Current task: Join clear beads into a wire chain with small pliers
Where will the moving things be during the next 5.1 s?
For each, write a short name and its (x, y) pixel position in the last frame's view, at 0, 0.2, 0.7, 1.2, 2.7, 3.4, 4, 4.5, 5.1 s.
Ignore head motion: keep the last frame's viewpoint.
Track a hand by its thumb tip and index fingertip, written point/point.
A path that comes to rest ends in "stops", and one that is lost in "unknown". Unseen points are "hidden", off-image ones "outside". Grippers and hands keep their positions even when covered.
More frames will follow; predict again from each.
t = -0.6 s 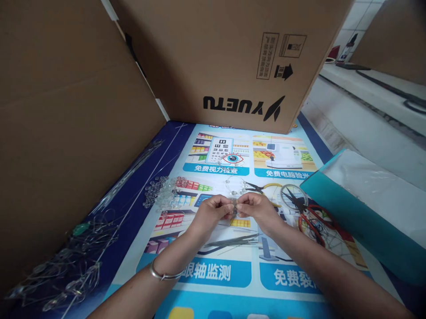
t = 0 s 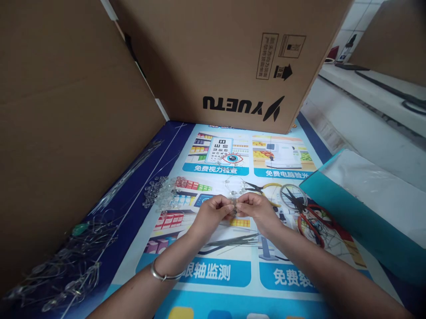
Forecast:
clear bead and wire chain: (235, 206) (234, 207) (227, 197) (229, 198) (237, 205) stops
left hand: (234, 206)/(231, 208) (233, 206)/(231, 207) (225, 201)/(224, 198) (223, 202)/(226, 201) (228, 221)/(231, 223) (225, 214)/(229, 213) (229, 205)/(230, 204) (232, 203)/(231, 202) (233, 201)/(232, 201)
right hand: (237, 204)/(239, 204) (236, 205)/(238, 205) (254, 238)/(247, 238) (249, 230)/(246, 231) (247, 215)/(246, 220) (245, 209)/(240, 212) (237, 205)/(237, 205) stops

